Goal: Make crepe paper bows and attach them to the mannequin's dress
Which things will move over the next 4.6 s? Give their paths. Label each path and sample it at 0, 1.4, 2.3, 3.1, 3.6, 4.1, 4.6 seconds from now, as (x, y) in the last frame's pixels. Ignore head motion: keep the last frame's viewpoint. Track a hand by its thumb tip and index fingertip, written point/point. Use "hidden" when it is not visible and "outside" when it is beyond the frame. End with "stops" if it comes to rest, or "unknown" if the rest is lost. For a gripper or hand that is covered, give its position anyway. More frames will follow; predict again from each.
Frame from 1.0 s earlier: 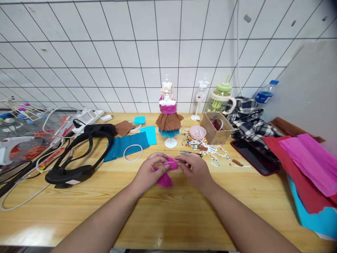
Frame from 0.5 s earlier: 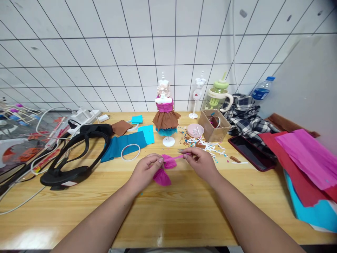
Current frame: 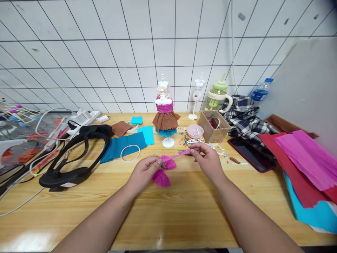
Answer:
narrow pink crepe paper strip: (183, 154) (178, 177) (179, 177) (179, 178) (182, 179) (183, 179) (188, 178)
left hand: (163, 160)/(165, 170) (168, 166)/(164, 175) (171, 169)/(170, 174) (171, 172)/(172, 168) (170, 172)/(170, 170) (170, 172)/(172, 170) (170, 173)/(169, 178)
right hand: (190, 151)/(188, 149) (173, 172)/(170, 169) (174, 171)/(175, 171) (174, 173)/(174, 173) (175, 172)/(175, 172) (175, 171)/(175, 171) (178, 169)/(179, 170)

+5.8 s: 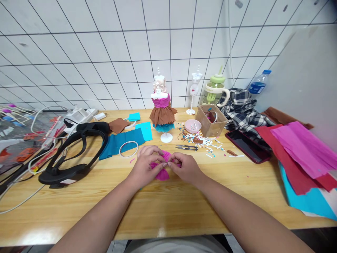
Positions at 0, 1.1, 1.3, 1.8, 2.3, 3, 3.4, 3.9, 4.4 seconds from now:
pink crepe paper bow: (164, 165) (167, 163) (167, 162) (168, 160) (165, 163) (167, 161) (166, 163) (166, 162) (168, 159)
left hand: (167, 163)/(166, 164) (168, 163)/(164, 163) (168, 163)/(165, 162) (168, 161)/(167, 162) (165, 161)/(163, 166) (168, 162)/(169, 154) (166, 163)/(170, 155) (168, 162)/(166, 156) (171, 163)/(171, 159)

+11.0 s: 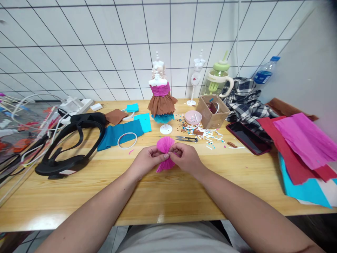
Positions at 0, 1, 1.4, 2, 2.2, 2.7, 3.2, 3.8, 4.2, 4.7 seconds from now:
pink crepe paper bow: (166, 154) (160, 148) (168, 148) (166, 151) (164, 151) (163, 154) (163, 160) (168, 149) (164, 151) (164, 155)
left hand: (170, 156)/(171, 151) (160, 149)/(160, 146) (158, 145)/(162, 135) (169, 155)/(170, 149) (166, 151)/(168, 147) (166, 149)/(169, 148) (167, 157)/(170, 158) (163, 151)/(162, 142) (158, 148)/(157, 138) (128, 142)/(130, 138)
right hand: (170, 154)/(169, 155) (178, 143)/(174, 144) (167, 153)/(168, 148) (170, 149)/(168, 149) (167, 151)/(166, 149) (167, 149)/(167, 148) (170, 148)/(170, 151) (177, 138)/(178, 141) (173, 144)/(174, 145) (177, 145)/(175, 143)

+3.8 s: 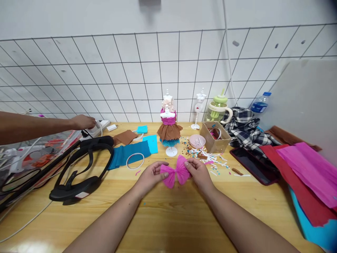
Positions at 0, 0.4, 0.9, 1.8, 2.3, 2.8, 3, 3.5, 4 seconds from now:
pink crepe paper bow: (175, 172) (170, 174) (170, 178) stops
thin white tape roll: (135, 161) (135, 161) (135, 162) (147, 152) (169, 172) stops
left hand: (170, 175)/(169, 165) (166, 171)/(164, 160) (138, 163)/(139, 159) (148, 158)/(147, 158) (168, 188)/(177, 185) (167, 183)/(175, 181) (168, 184)/(175, 181) (170, 185)/(175, 173) (171, 185)/(178, 175)
right hand: (183, 163)/(184, 165) (179, 168)/(180, 169) (183, 169)/(181, 167) (172, 191)/(173, 182) (171, 184)/(172, 168) (173, 184)/(174, 165) (174, 181)/(174, 166) (174, 180)/(174, 173) (173, 179)/(175, 172)

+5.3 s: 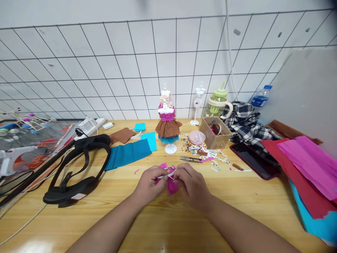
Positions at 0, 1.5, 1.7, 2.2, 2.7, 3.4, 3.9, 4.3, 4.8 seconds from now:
thin white tape roll: (166, 175) (139, 158) stops
short piece of white tape: hidden (178, 171) (176, 174) (175, 177) (174, 171) (175, 176) (170, 176) stops
left hand: (168, 176)/(170, 180) (146, 160)/(142, 156) (161, 164)/(161, 166) (176, 181)/(176, 187) (172, 177)/(180, 175) (175, 183)/(180, 183) (169, 176)/(172, 180) (170, 176)/(174, 180) (172, 178)/(174, 184)
right hand: (177, 179)/(175, 181) (183, 169)/(183, 173) (181, 171)/(181, 175) (177, 176)/(177, 179) (178, 175)/(176, 173) (178, 179)/(176, 180) (175, 182)/(169, 179) (175, 180)/(171, 178) (175, 179)/(172, 179)

